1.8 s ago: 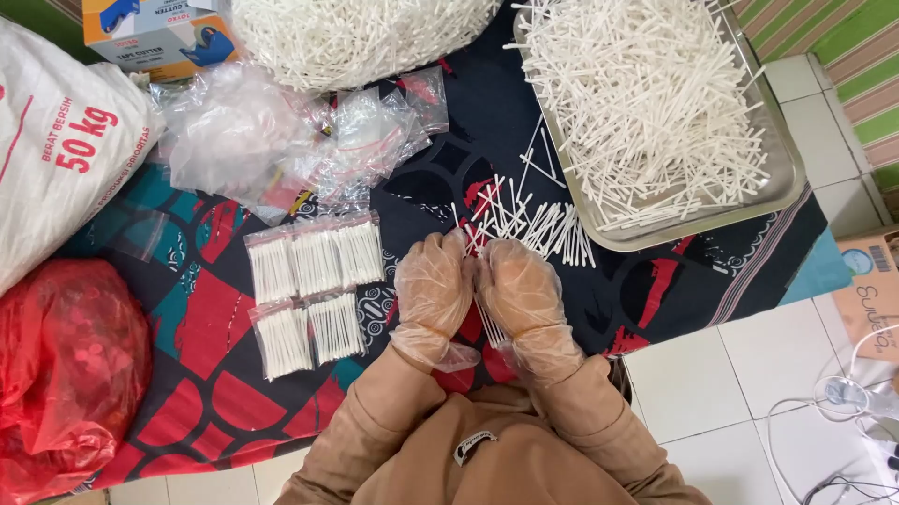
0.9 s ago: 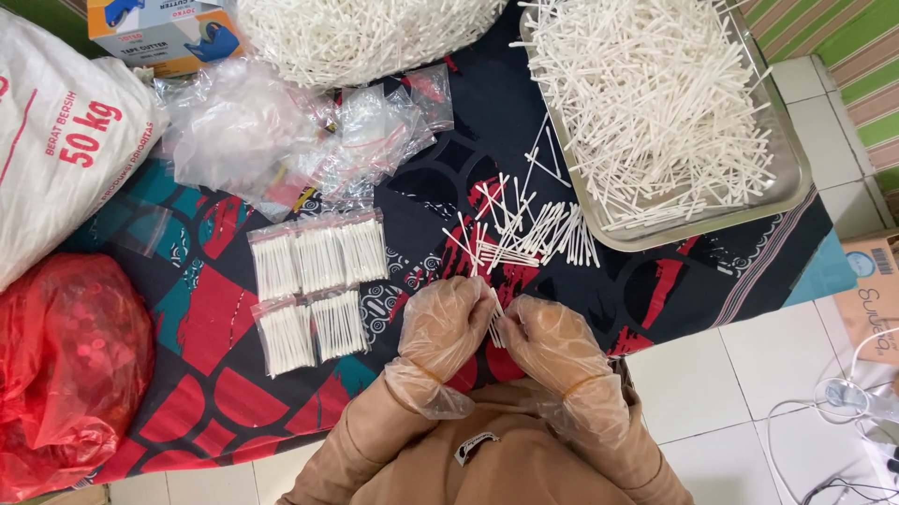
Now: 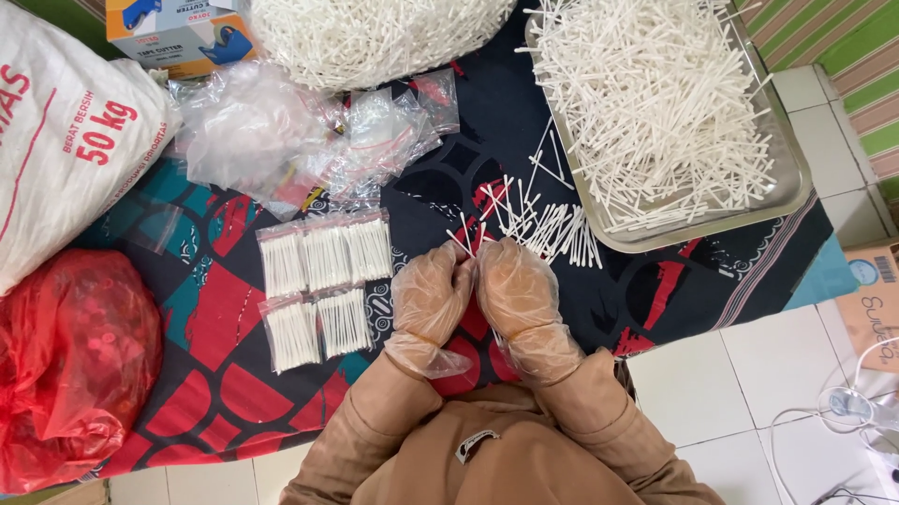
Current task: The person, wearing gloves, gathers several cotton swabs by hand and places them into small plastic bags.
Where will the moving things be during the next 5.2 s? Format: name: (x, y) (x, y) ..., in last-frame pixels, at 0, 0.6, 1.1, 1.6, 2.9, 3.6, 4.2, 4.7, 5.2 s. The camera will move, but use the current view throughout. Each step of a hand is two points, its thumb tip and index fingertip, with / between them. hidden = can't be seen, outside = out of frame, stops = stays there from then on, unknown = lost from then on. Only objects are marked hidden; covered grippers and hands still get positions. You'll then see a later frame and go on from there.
white cotton swab: (458, 243) (470, 263) (515, 295) hidden hidden hidden hidden hidden hidden
left hand: (473, 263)/(462, 263) (473, 261)/(477, 277) (518, 306)/(513, 308) (480, 277)/(474, 273) (451, 286)/(439, 285) (496, 280)/(494, 275) (487, 274)/(483, 262) (499, 276)/(495, 273) (489, 276)/(478, 268)
right hand: (479, 254)/(493, 260) (514, 268)/(504, 269) (519, 273)/(516, 274) (510, 276)/(506, 269) (483, 295)/(478, 278) (518, 282)/(511, 269) (511, 265)/(519, 269) (503, 285)/(505, 278) (518, 266)/(518, 264)

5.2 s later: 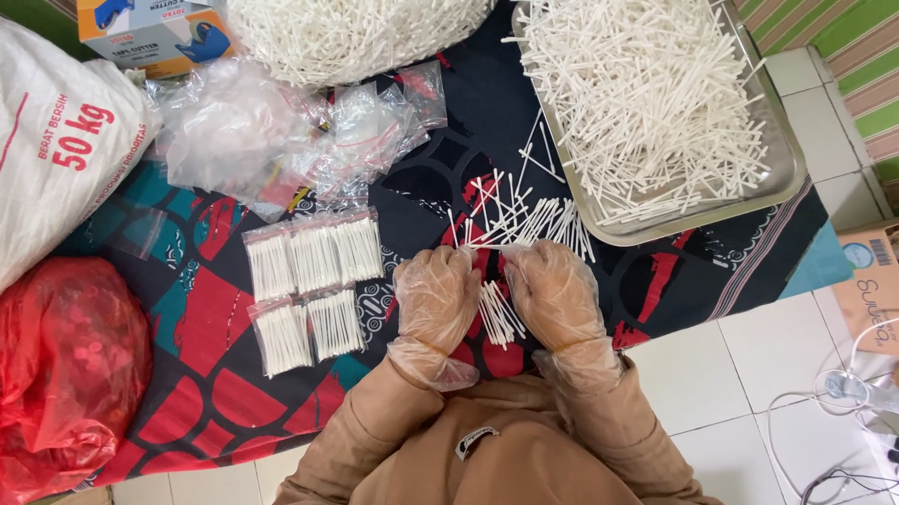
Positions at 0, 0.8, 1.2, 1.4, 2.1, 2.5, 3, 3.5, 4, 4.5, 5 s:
white cotton swab: (492, 247) (477, 255) (511, 285) hidden hidden hidden hidden hidden hidden hidden hidden
white cotton swab: hidden hidden hidden hidden hidden hidden hidden (500, 235) (498, 230) (500, 277) hidden
left hand: (480, 274)/(468, 266) (480, 261)/(478, 259) (479, 278)/(480, 273) (482, 287)/(484, 284) (488, 268)/(478, 262) (490, 266)/(478, 265) (476, 300)/(463, 315) (478, 275)/(462, 287) (493, 236)/(483, 232) (499, 292)/(489, 298) (486, 291)/(472, 300)
right hand: (508, 263)/(509, 261) (495, 264)/(495, 265) (522, 308)/(519, 294) (519, 315)/(517, 309) (507, 270)/(504, 258) (511, 254)/(509, 255) (484, 308)/(483, 306) (524, 249)/(522, 241) (514, 244)/(510, 240) (507, 261)/(499, 253) (521, 266)/(514, 262)

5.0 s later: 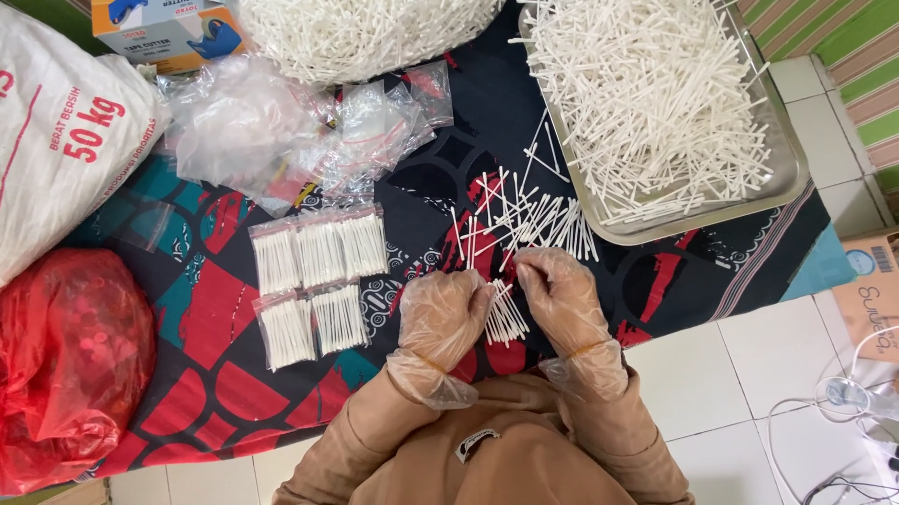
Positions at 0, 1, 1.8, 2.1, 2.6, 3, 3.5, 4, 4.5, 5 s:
white cotton swab: hidden hidden hidden hidden (494, 233) (524, 266) hidden hidden hidden hidden
left hand: (488, 291)/(474, 300) (488, 265)/(475, 265) (486, 292)/(479, 293) (490, 284)/(483, 284) (501, 255)/(489, 255) (513, 284)/(499, 285) (476, 284)/(472, 284) (455, 259)/(449, 260) (404, 221)/(375, 195) (402, 215)/(368, 190)
right hand: (523, 267)/(516, 263) (512, 265)/(508, 265) (511, 286)/(508, 279) (511, 292)/(510, 285) (517, 267)/(514, 258) (525, 266)/(519, 264) (514, 301)/(512, 291) (505, 281)/(501, 267) (415, 217)/(409, 210) (374, 164)/(372, 140)

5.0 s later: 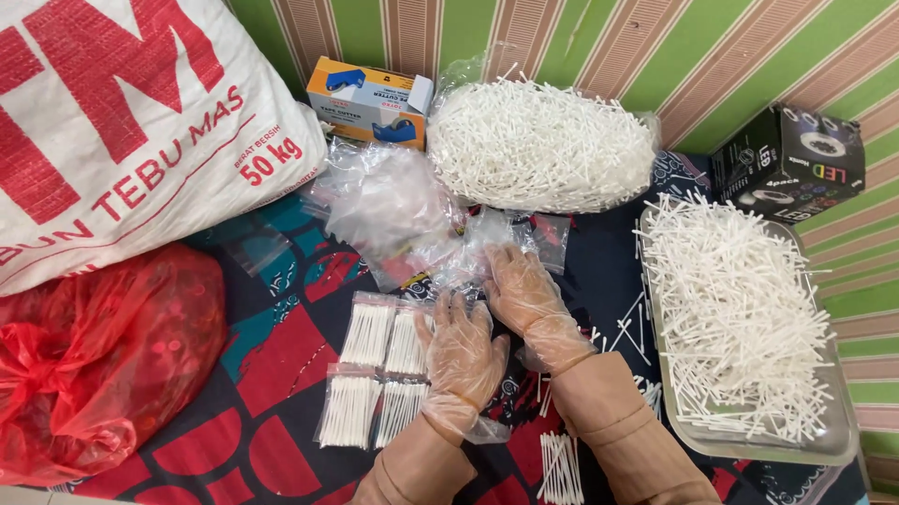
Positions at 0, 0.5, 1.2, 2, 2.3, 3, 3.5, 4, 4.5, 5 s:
small clear plastic bag: hidden (485, 268) (496, 275) (549, 330) (587, 424) (623, 499) outside outside outside outside
left hand: (505, 343)/(478, 307) (504, 342)/(478, 297) (498, 343)/(473, 297) (571, 370)/(524, 295) (608, 436)/(618, 380) outside/(661, 494) outside outside outside outside
right hand: (486, 283)/(492, 262) (487, 288)/(497, 290) (489, 305)/(498, 296) (556, 344)/(556, 350) (588, 436)/(597, 443) outside/(609, 503) outside outside outside outside

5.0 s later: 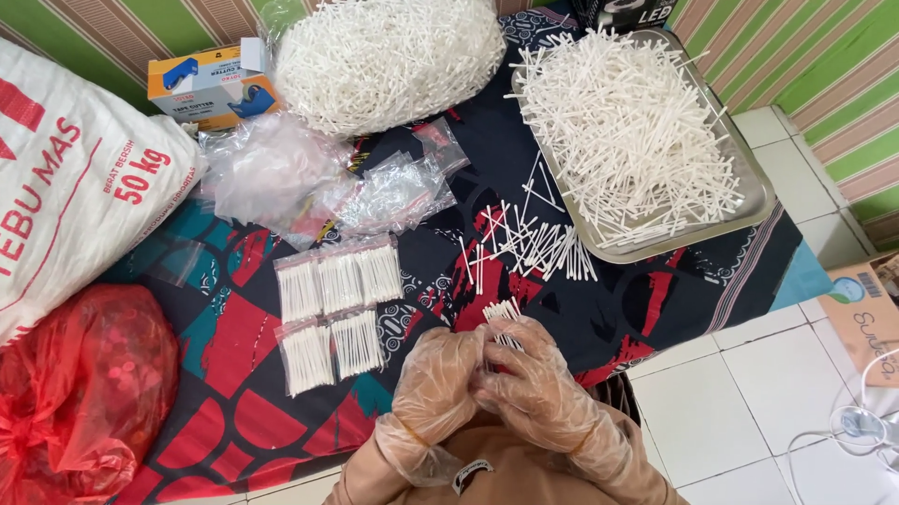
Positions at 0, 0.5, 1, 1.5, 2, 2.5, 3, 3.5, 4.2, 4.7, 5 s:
small clear plastic bag: (480, 368) (481, 361) (448, 344) (455, 345) (471, 349) (456, 344) (454, 344) (472, 359) (452, 350) (474, 355) (482, 363)
white cotton swab: hidden hidden (515, 305) (517, 299) (522, 342) hidden hidden hidden hidden hidden hidden
white cotton swab: hidden hidden hidden hidden hidden hidden (515, 298) (475, 352) hidden hidden hidden
white cotton swab: hidden hidden hidden hidden hidden hidden hidden hidden hidden (537, 329) (488, 356)
left hand: (503, 387)/(493, 326) (512, 372)/(497, 349) (485, 342)/(462, 323) (490, 347)/(471, 327) (509, 349)/(487, 336) (496, 348)/(473, 317) (494, 348)/(470, 316) (499, 361)/(488, 338) (495, 346)/(462, 327) (519, 364)/(487, 335) (510, 362)/(498, 334)
right hand: (477, 396)/(470, 380) (483, 382)/(491, 359) (519, 314)/(527, 309) (525, 310)/(527, 299) (528, 348)/(548, 327) (522, 314)/(520, 303) (529, 307)/(527, 300) (483, 353)/(486, 346) (516, 314)/(526, 315) (549, 321)/(561, 298) (488, 352)/(493, 344)

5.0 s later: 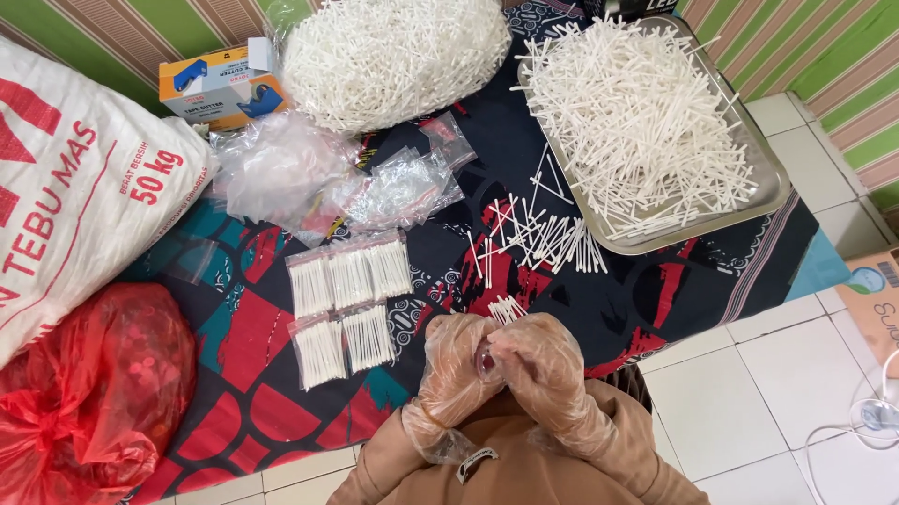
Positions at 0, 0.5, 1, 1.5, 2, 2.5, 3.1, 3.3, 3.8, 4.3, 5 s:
small clear plastic bag: (486, 359) (441, 344) (457, 349) (477, 357) (449, 342) (466, 347) (471, 350) (450, 342) (453, 343) (482, 351) (437, 346)
white cotton swab: hidden (514, 311) (527, 285) (480, 347) hidden hidden hidden hidden hidden hidden hidden
white cotton swab: hidden hidden hidden hidden (507, 293) (534, 284) (479, 340) hidden hidden hidden hidden
white cotton swab: hidden hidden hidden hidden hidden hidden hidden hidden (519, 290) (494, 341) hidden
left hand: (514, 358)/(501, 330) (487, 340)/(453, 323) (498, 350)/(467, 332) (504, 354)/(490, 332) (492, 340)/(466, 325) (511, 349)/(480, 333) (504, 352)/(484, 335) (495, 342)/(468, 325) (495, 336)/(473, 324) (508, 349)/(499, 336) (480, 335)/(454, 326)
right hand: (491, 348)/(496, 340) (500, 307)/(520, 305) (529, 294)/(527, 286) (484, 354)/(488, 337) (515, 300)/(522, 300) (536, 300)/(535, 267) (489, 343)/(483, 321) (516, 301)/(521, 294) (525, 305)/(527, 290) (496, 347)/(508, 333) (515, 305)/(522, 304)

